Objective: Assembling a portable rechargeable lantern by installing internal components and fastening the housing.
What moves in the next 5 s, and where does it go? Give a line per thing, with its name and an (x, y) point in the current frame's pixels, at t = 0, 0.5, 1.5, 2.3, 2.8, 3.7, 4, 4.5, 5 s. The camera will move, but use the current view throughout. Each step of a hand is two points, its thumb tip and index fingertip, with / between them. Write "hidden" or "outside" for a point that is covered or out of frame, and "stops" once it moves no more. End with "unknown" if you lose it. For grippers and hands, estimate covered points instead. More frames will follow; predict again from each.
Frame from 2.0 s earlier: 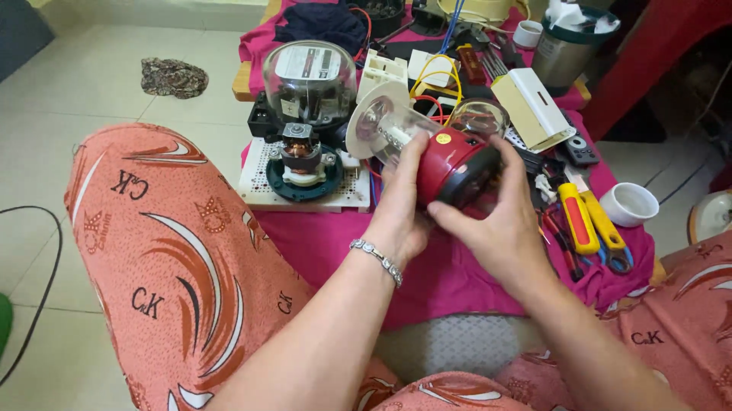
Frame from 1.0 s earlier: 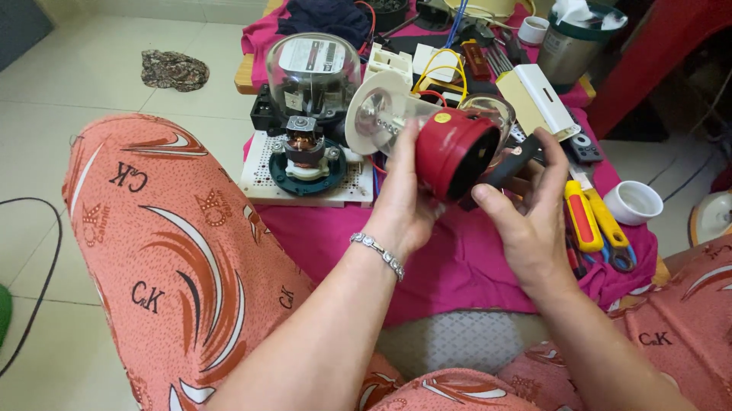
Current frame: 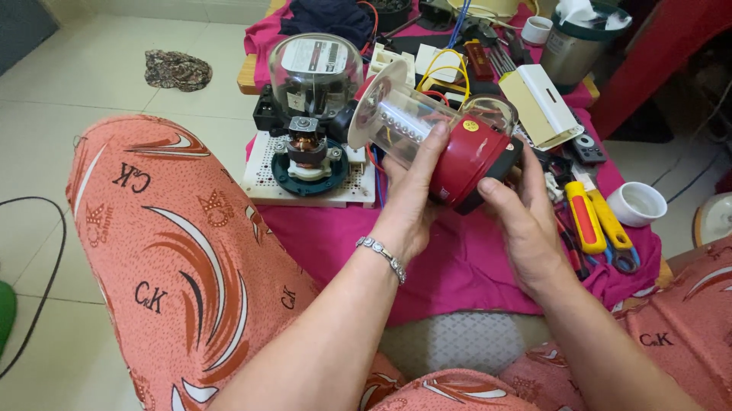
black round base cap: (491, 178) (491, 179) (491, 185) (493, 187) (485, 189) (487, 191) (481, 189) (485, 196) (480, 192)
left hand: (437, 135)/(419, 138) (460, 122)/(411, 132) (466, 129)/(415, 133) (456, 140)/(424, 130) (448, 137)/(417, 135) (454, 140)/(419, 131) (449, 136)/(421, 128) (455, 142)/(425, 138) (451, 142)/(414, 138)
right hand: (492, 187)/(505, 135) (501, 161)/(500, 136) (542, 148)/(480, 164) (536, 150)/(466, 172) (525, 153)/(468, 164) (535, 153)/(455, 194) (520, 160)/(467, 163) (528, 157)/(448, 191) (539, 152)/(465, 157)

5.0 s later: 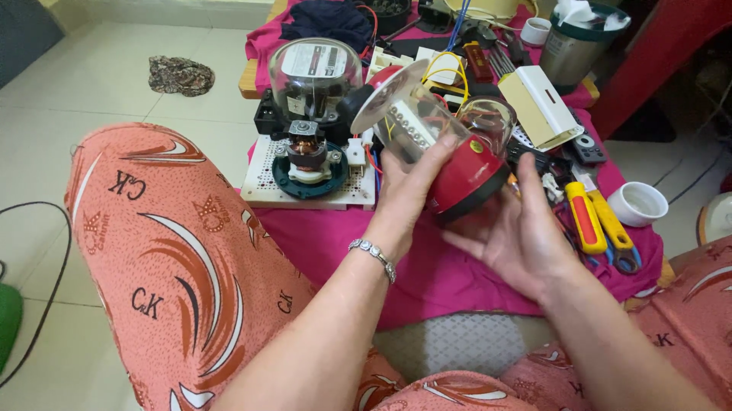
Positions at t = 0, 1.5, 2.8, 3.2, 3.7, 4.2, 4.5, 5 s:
red lantern with clear body: (430, 142) (446, 147) (466, 167) (439, 191) (487, 164) (444, 186) (449, 169) (455, 176)
black round base cap: (476, 196) (487, 220) (475, 250) (445, 266) (512, 224) (447, 263) hidden hidden
left hand: (445, 147)/(410, 142) (495, 166)/(414, 141) (502, 174)/(466, 119) (463, 165)/(423, 139) (419, 138)/(436, 158) (480, 173)/(443, 137) (496, 200)/(446, 128) (480, 201)/(465, 147)
right hand: (533, 156)/(461, 161) (530, 145)/(462, 158) (499, 185)/(451, 186) (460, 206)/(437, 184) (542, 154)/(447, 179) (449, 214)/(448, 168) (499, 198)/(497, 189) (556, 195)/(548, 186)

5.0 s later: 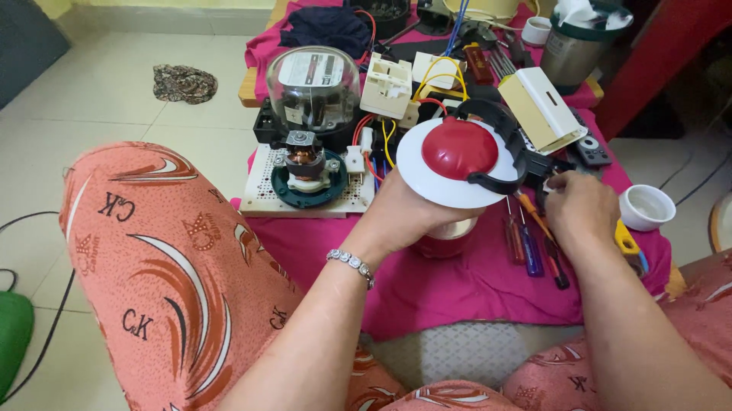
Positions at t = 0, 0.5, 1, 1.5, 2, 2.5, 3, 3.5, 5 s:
red lantern with clear body: (452, 183) (464, 195) (458, 190) (463, 196) stops
small white tissue scrap: (550, 185) (526, 112) (667, 163) (662, 180) (658, 194) (652, 194) hidden hidden hidden
left hand: (477, 208)/(462, 152) (489, 219)/(480, 157) (485, 215)/(476, 152) (491, 219)/(479, 158) (490, 221)/(478, 156) (487, 222)/(472, 156) stops
right hand: (560, 196)/(552, 187) (546, 111)/(533, 98) (670, 164)/(673, 163) (642, 202)/(647, 195) (679, 193)/(664, 185) (664, 190)/(661, 180) (667, 193)/(663, 184) (670, 189)/(681, 180) (651, 200)/(655, 187)

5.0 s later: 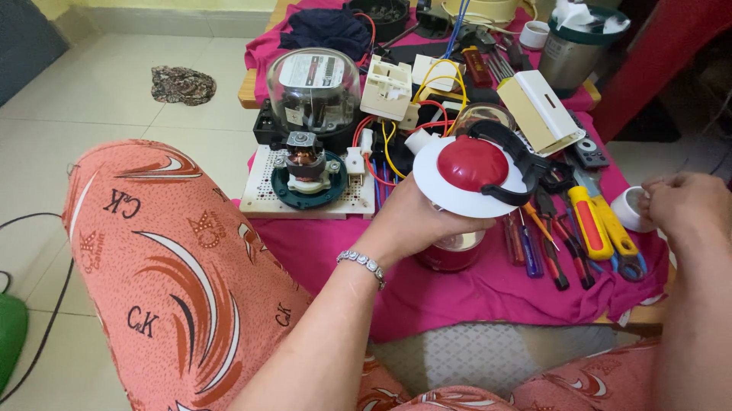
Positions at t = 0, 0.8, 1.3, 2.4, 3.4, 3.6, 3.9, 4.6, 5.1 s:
small white tissue scrap: hidden hidden hidden hidden hidden hidden hidden (489, 147) (458, 152)
right hand: (652, 203)/(655, 190) (652, 187)/(653, 174) (656, 189)/(658, 185) (650, 185)/(654, 177) (643, 189)/(648, 190) (649, 200)/(651, 188) (657, 181)/(663, 173) (512, 152)/(511, 142) (471, 157)/(471, 147)

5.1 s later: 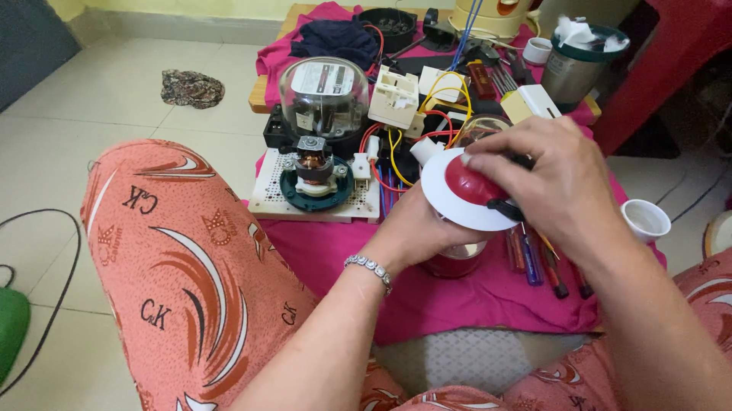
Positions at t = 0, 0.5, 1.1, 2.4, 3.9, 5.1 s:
small white tissue scrap: (465, 159) (452, 161) (472, 149) (472, 147) (489, 184) hidden
right hand: (478, 164)/(479, 155) (468, 161)/(466, 156) (490, 151)/(488, 144) (494, 146)/(482, 132) (502, 190)/(501, 180) (451, 158)/(461, 149)

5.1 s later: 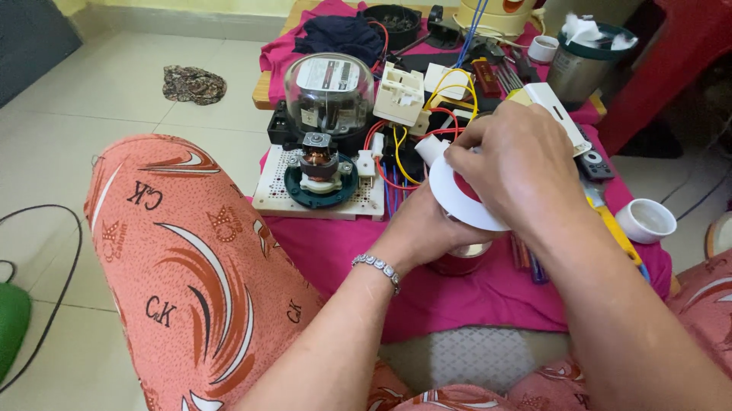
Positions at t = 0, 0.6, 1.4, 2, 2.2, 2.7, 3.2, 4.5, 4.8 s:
red lantern with clear body: (470, 209) (465, 214) (473, 210) (470, 209) (462, 199) (466, 220) (464, 223) (469, 218) (445, 224)
black round base cap: hidden hidden hidden hidden hidden (480, 288) (473, 292) (418, 285) (356, 225)
small white tissue scrap: hidden hidden hidden hidden (537, 108) (493, 178) (457, 169) (560, 167) (508, 169)
left hand: (492, 238)/(475, 176) (489, 219)/(483, 175) (500, 239)/(475, 177) (505, 237)/(476, 176) (498, 220)/(463, 157) (437, 170)/(455, 183) (442, 167)/(442, 187) (497, 242)/(477, 170) (465, 267)/(468, 184)
right hand: (455, 154)/(466, 145) (439, 175)/(445, 173) (452, 144)/(457, 146) (454, 136)/(447, 134) (537, 113)/(539, 103) (495, 166)/(503, 150) (476, 177)/(460, 166) (560, 145)/(543, 137) (518, 174)/(503, 173)

